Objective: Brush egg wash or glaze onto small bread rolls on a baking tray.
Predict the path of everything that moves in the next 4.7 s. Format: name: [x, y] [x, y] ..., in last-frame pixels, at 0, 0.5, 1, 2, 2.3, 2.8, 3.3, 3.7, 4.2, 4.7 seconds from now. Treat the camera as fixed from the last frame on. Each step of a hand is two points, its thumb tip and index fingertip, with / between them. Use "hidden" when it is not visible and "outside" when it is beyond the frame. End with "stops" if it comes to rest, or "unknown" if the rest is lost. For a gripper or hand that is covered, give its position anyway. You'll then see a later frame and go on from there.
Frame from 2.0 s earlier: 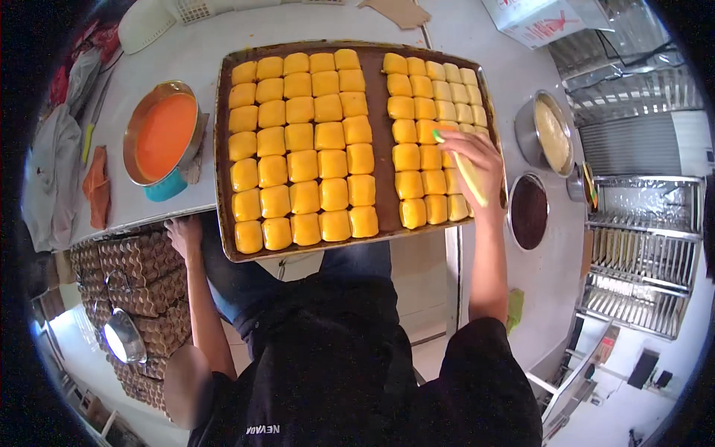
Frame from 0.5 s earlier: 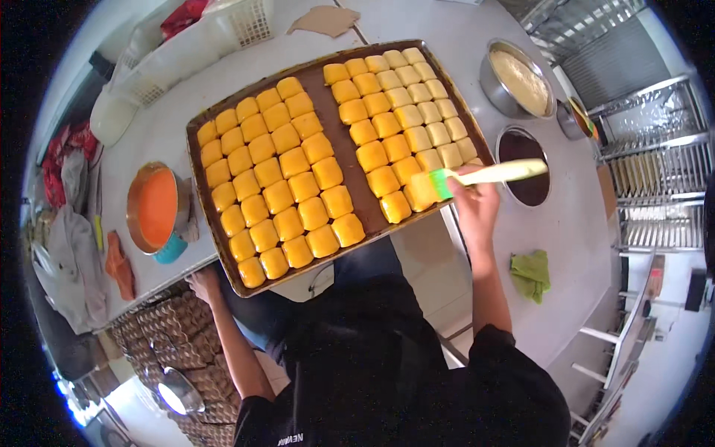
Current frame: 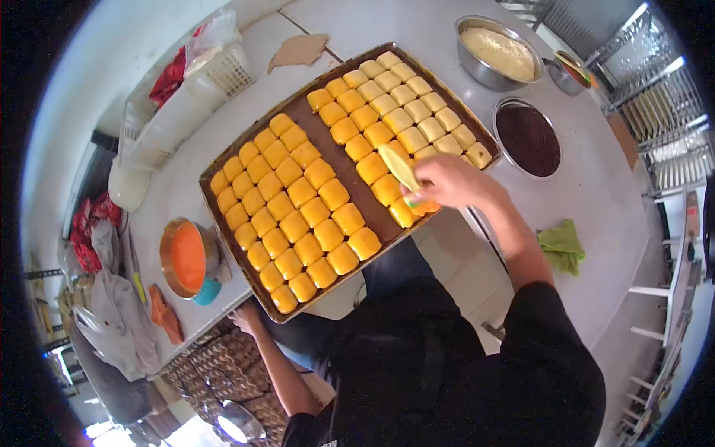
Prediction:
yellow-handled pastry brush: [404, 179] [423, 165] [173, 185] [138, 224] [165, 236] [278, 140] [461, 153] [407, 104] [383, 78] [356, 69]
left hand: [243, 299]/[229, 303] [246, 298]/[232, 299] [256, 290]/[243, 300] [254, 294]/[240, 303] [253, 295]/[239, 304] [250, 299]/[233, 310] [248, 307]/[235, 309] [253, 312]/[243, 314] [256, 307]/[245, 310] unknown
right hand: [420, 192]/[419, 190] [425, 184]/[420, 177] [176, 209]/[174, 194] [143, 252]/[140, 240] [170, 257]/[168, 245] [273, 136]/[269, 133] [442, 157]/[439, 155] [398, 104]/[393, 102] [371, 83]/[363, 79] [352, 80]/[348, 73]

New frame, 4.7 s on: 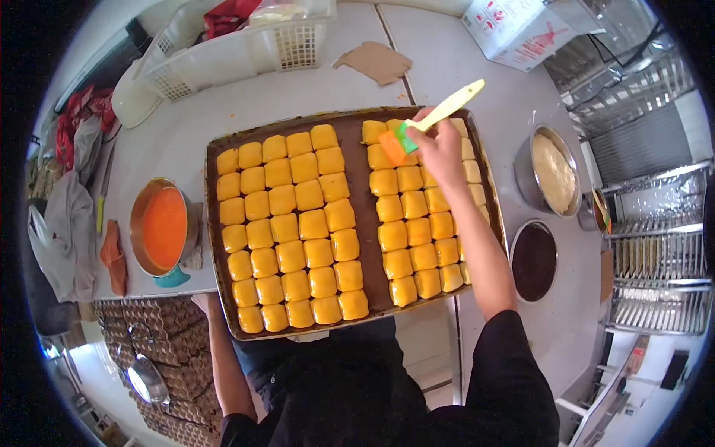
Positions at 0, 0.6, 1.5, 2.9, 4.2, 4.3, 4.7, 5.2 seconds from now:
yellow-handled pastry brush: [427, 123] [457, 146] [426, 219] [443, 238] [500, 279] [485, 275] [480, 262] [494, 227]
right hand: [417, 131]/[417, 122] [443, 156]/[449, 146] [426, 226]/[432, 216] [453, 254]/[447, 250] [483, 276]/[488, 270] [482, 274]/[487, 269] [464, 263]/[470, 258] [486, 228]/[495, 223]

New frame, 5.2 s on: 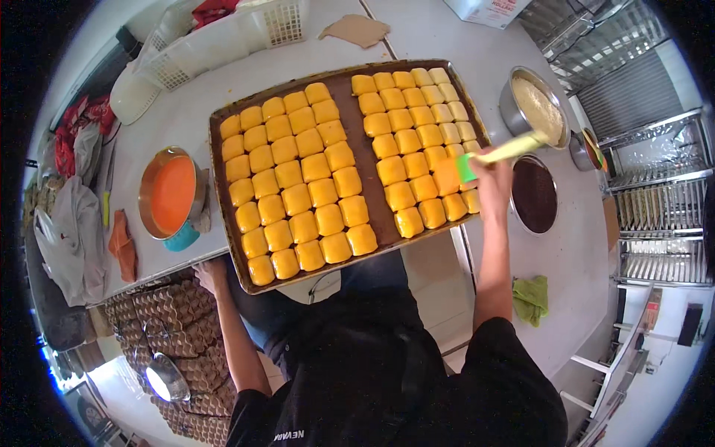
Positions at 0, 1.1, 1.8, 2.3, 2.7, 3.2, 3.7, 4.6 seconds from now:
yellow-handled pastry brush: [486, 159] [192, 111] [170, 157] [160, 172] [165, 159] [192, 133] [248, 117] [462, 92]
right hand: [479, 160]/[487, 154] [185, 127]/[192, 113] [172, 172]/[173, 158] [154, 178]/[155, 166] [159, 171]/[161, 158] [180, 149]/[184, 136] [245, 116]/[245, 109] [452, 98]/[449, 94]

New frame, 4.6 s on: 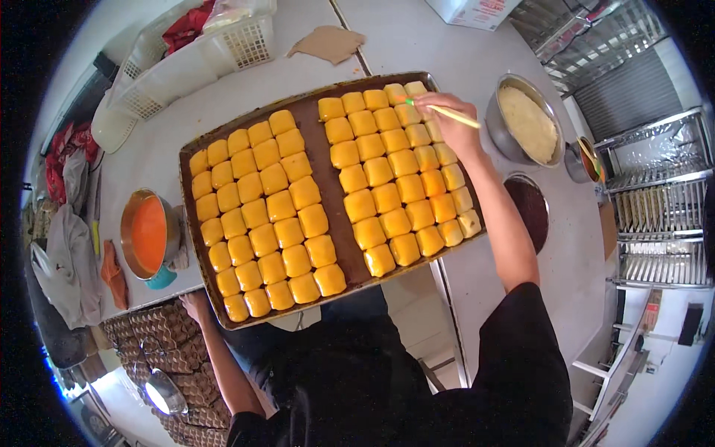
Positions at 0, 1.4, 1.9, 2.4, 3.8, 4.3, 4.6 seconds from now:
yellow-handled pastry brush: [435, 108] [430, 87] [408, 115] [448, 143] [463, 227] [446, 233] [479, 198]
right hand: [424, 117]/[421, 112] [417, 92]/[420, 84] [409, 122]/[411, 112] [431, 147]/[433, 138] [468, 225]/[467, 221] [451, 231]/[448, 226] [461, 209]/[463, 203]

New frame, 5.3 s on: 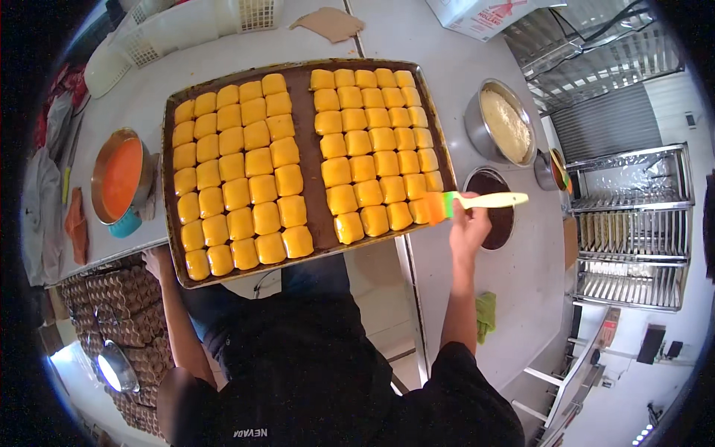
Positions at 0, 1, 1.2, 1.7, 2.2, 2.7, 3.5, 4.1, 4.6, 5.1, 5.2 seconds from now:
yellow-handled pastry brush: [471, 202] [143, 110] [116, 136] [126, 134] [107, 158] [135, 116] [463, 158] [458, 103] [444, 61] [442, 67] [424, 62]
right hand: [459, 202]/[463, 198] [133, 140]/[138, 119] [120, 153]/[120, 139] [125, 150]/[126, 137] [106, 165]/[107, 152] [126, 131]/[130, 117] [440, 156]/[441, 146] [444, 111]/[441, 105] [434, 70]/[432, 62] [429, 72]/[433, 65] [415, 70]/[418, 62]

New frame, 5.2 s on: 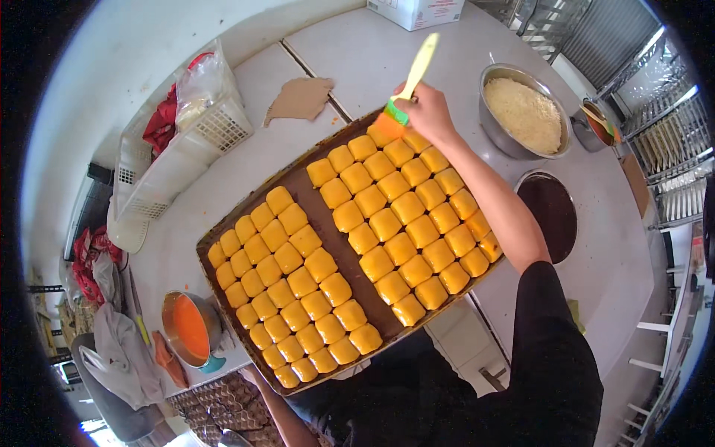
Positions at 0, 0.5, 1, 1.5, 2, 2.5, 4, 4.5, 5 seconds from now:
yellow-handled pastry brush: [407, 94] [406, 107] [446, 126] [474, 144] [493, 167] [494, 205] [491, 226] [507, 209] [524, 199]
right hand: [402, 107]/[401, 96] [396, 122]/[394, 113] [439, 136]/[440, 125] [462, 151]/[465, 140] [482, 173]/[485, 164] [494, 212]/[498, 203] [494, 246]/[489, 241] [496, 229]/[494, 222] [507, 198]/[512, 182]

